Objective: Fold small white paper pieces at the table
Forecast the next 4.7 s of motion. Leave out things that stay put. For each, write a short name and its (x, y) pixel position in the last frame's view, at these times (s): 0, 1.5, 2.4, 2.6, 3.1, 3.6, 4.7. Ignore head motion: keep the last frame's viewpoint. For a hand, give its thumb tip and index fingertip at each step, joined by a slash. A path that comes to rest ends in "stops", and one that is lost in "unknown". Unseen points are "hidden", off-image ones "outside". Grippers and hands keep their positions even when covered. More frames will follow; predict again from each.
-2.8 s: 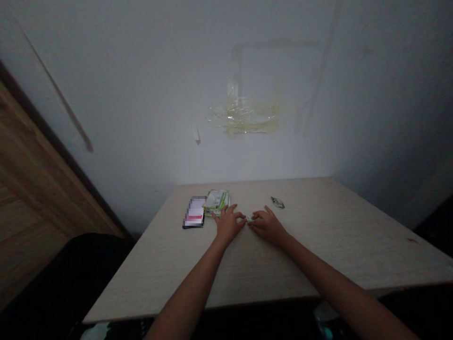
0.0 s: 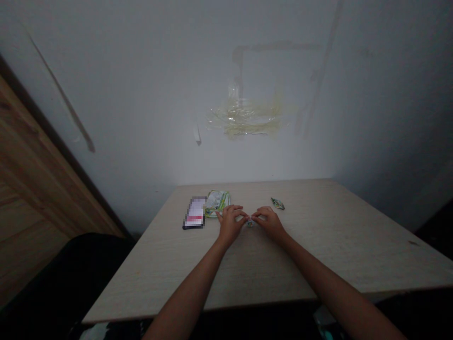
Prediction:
left hand: (247, 217)/(248, 218) (242, 214)/(243, 215) (238, 213)/(239, 214) (237, 213)/(238, 214) (243, 218)/(243, 217) (245, 223)/(244, 219) (247, 220)/(241, 219)
right hand: (253, 217)/(252, 217) (257, 213)/(256, 214) (261, 212)/(259, 213) (260, 212)/(259, 213) (259, 216)/(255, 214) (258, 218)/(257, 217) (253, 216)/(259, 217)

